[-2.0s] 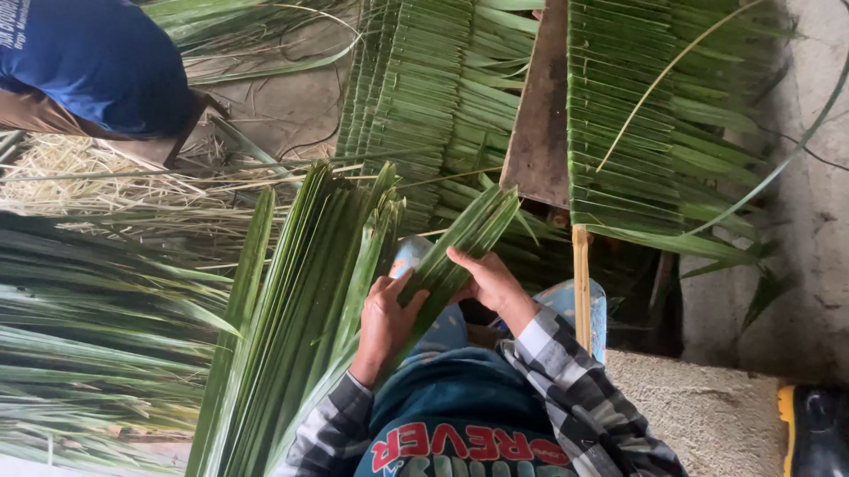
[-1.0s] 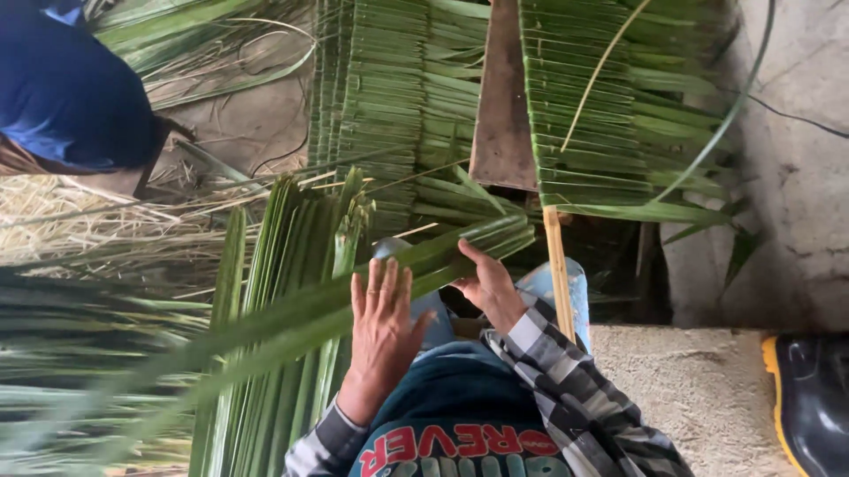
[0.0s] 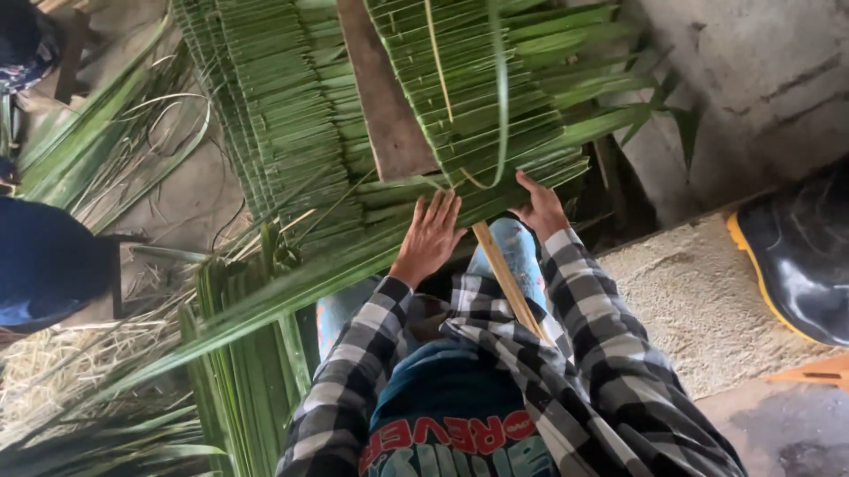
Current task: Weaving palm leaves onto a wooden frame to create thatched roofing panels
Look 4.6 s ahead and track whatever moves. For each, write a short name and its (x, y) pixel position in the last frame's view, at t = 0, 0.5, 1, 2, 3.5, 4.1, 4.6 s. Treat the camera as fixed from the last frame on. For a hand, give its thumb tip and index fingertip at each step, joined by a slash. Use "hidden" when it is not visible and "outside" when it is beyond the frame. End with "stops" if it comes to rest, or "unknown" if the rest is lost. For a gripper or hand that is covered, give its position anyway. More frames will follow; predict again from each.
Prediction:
green palm leaflets: (385, 248) (392, 243) (391, 244) (420, 237) (496, 192) (501, 203) (509, 202)
left hand: (467, 229)/(458, 197) (467, 227)/(464, 188) (469, 224)/(468, 188) (475, 196)/(455, 213) (471, 179)/(468, 187) (465, 179)/(467, 187) (472, 178)/(469, 190)
right hand: (517, 168)/(521, 171) (520, 166)/(524, 174) (497, 173)/(495, 188) (489, 191)/(497, 194) (518, 154)/(525, 167) (535, 188)/(547, 206) (540, 184)/(553, 201)

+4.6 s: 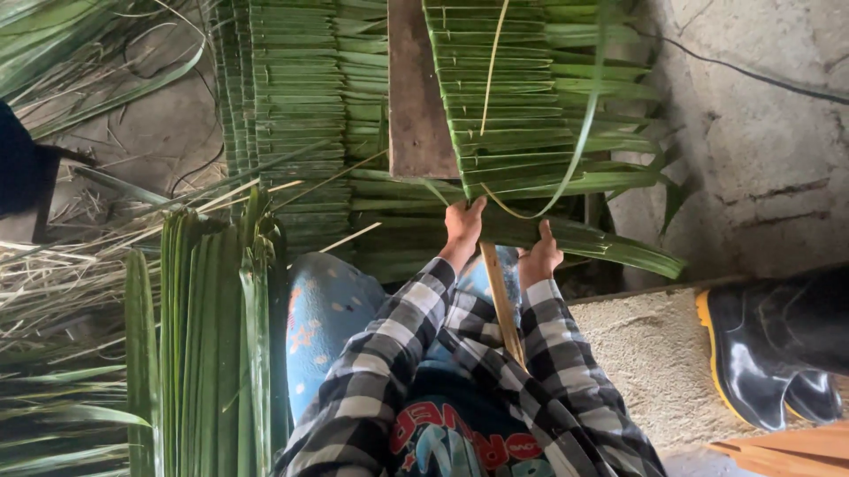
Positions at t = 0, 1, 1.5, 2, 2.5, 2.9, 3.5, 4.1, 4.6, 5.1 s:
green palm leaflets: (515, 228) (517, 217) (516, 219) (516, 214) (515, 216) (514, 213) (509, 211) (506, 214) (504, 214) (517, 209)
left hand: (486, 198)/(479, 209) (461, 231)/(487, 245) (460, 232)/(489, 242) (461, 229)/(491, 239) (460, 229)/(491, 244) (456, 228)/(498, 234) (474, 191)/(468, 197) stops
right hand: (547, 217)/(554, 235) (546, 201)/(554, 216) (543, 201)/(555, 221) (546, 208)/(551, 226) (545, 201)/(555, 221) (542, 201)/(548, 211) (543, 202)/(544, 211) (530, 198)/(531, 206) (527, 196)/(530, 207) (492, 201)/(493, 196)

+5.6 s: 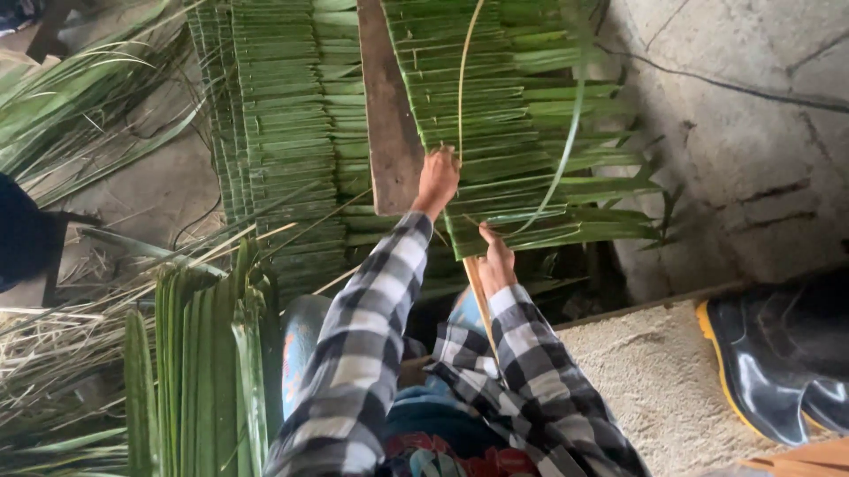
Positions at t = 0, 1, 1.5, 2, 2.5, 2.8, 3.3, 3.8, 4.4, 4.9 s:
green palm leaflets: (520, 236) (526, 227) (529, 229) (531, 233) (539, 234) (539, 237) (534, 231) (530, 231) stops
thin stitching strip: (577, 113) (452, 227) (477, 217) (546, 313) (510, 173) (524, 134) (566, 314) (600, 311) (617, 290) (606, 285)
left hand: (458, 160)/(454, 150) (467, 185)/(470, 198) (477, 203)/(471, 207) (480, 212)/(479, 214) (463, 219)/(460, 217) (484, 232)/(485, 237) (418, 232)/(420, 230) (475, 249)/(473, 244) stops
right hand: (474, 236)/(475, 219) (488, 244)/(487, 215) (488, 231)/(494, 216) (489, 249)/(489, 216) (511, 258)/(504, 216) (504, 263)/(508, 217) (500, 247)/(497, 214) (480, 246)/(488, 216) (477, 219)/(490, 220) (469, 219)/(481, 217)

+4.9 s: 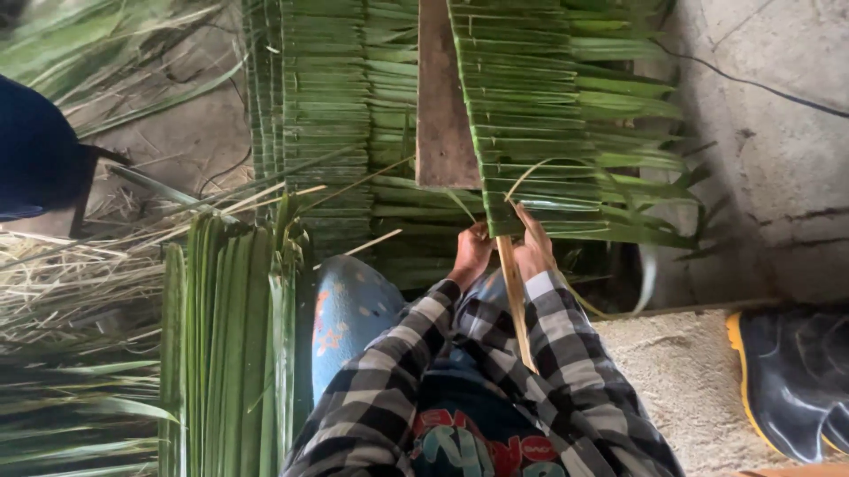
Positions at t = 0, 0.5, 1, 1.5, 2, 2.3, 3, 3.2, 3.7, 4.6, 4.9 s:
thin stitching strip: (646, 285) (629, 241) (581, 205) (568, 160) (566, 152) (558, 159) (546, 162) (552, 155) (597, 234) (593, 305) (607, 320)
left hand: (498, 234)/(500, 233) (510, 216)/(508, 219) (579, 110)/(585, 101) (527, 54)/(533, 80) (543, 158)/(542, 149) (523, 184)/(522, 176) (507, 225)/(511, 214) (522, 206)/(516, 210) (573, 265)/(577, 248) (576, 329)/(573, 326) (580, 342)/(579, 339)
right hand: (504, 208)/(514, 207) (514, 227)/(522, 211) (531, 208)/(535, 219) (531, 206)/(541, 222) (530, 213)/(537, 228) (525, 235)/(532, 220) (518, 228)/(519, 210) (517, 191)/(513, 196) (520, 182)/(523, 191) (529, 186)/(521, 195) (533, 186)/(523, 197)

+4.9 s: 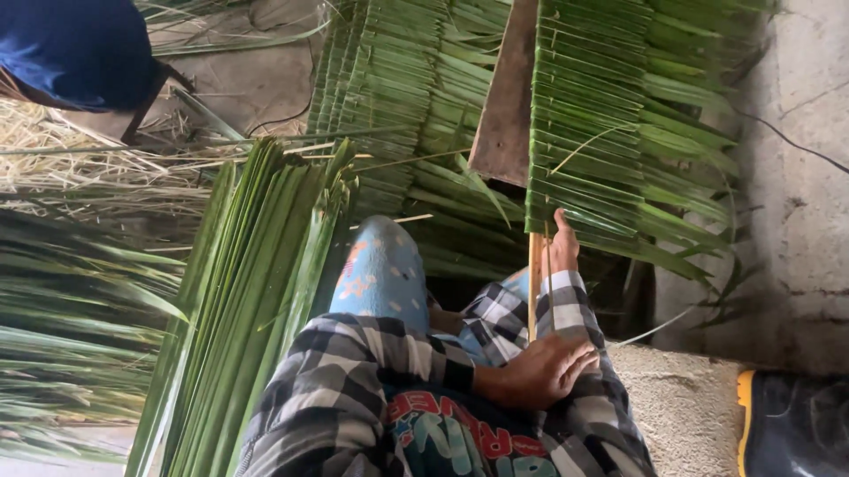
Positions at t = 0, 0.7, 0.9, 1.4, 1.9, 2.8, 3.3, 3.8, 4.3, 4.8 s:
green palm leaflets: (592, 236) (596, 243) (597, 250) (573, 269) stops
thin stitching strip: (634, 338) (616, 106) stops
left hand: (588, 365)/(587, 362) (476, 263)/(490, 250) (453, 271)/(458, 282) (468, 281)/(470, 286) (478, 285)/(479, 290) (380, 275)/(387, 268) (270, 293)/(260, 294) (271, 299)/(266, 295) (244, 300)/(233, 293) (216, 290)/(215, 296)
right hand: (563, 209)/(551, 218) (557, 230)/(579, 215) (553, 239)/(580, 216) (573, 263)/(537, 267) (574, 232)/(552, 241) (579, 239)/(562, 237) (575, 232)/(563, 234) (577, 235)/(565, 236) (576, 238)/(564, 237) (571, 239)/(560, 232)

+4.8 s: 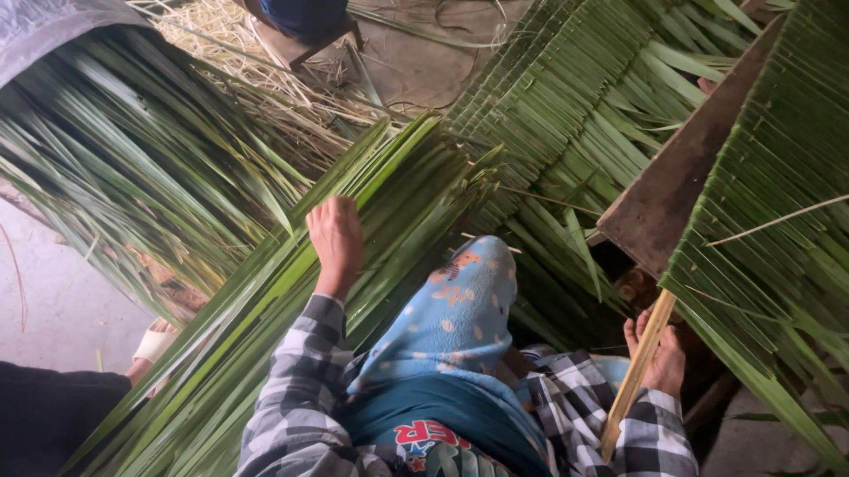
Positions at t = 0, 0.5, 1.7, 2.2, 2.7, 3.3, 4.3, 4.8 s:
green palm leaflets: (338, 209) (356, 245) (338, 222) (340, 219) (343, 201) (392, 231) (449, 261) (453, 260)
left hand: (351, 203)/(348, 208) (373, 224)/(374, 227) (348, 212)/(349, 215) (355, 214)/(351, 216) (349, 197)/(346, 191) (409, 228)/(435, 197) (459, 264)/(462, 234) (458, 268)/(462, 241)
right hand: (667, 322)/(657, 311) (670, 322)/(659, 311) (669, 322)/(653, 311) (668, 323)/(654, 312) (676, 325)/(660, 318) (657, 326)/(637, 323) (496, 251)/(504, 231) (487, 243)/(496, 232)

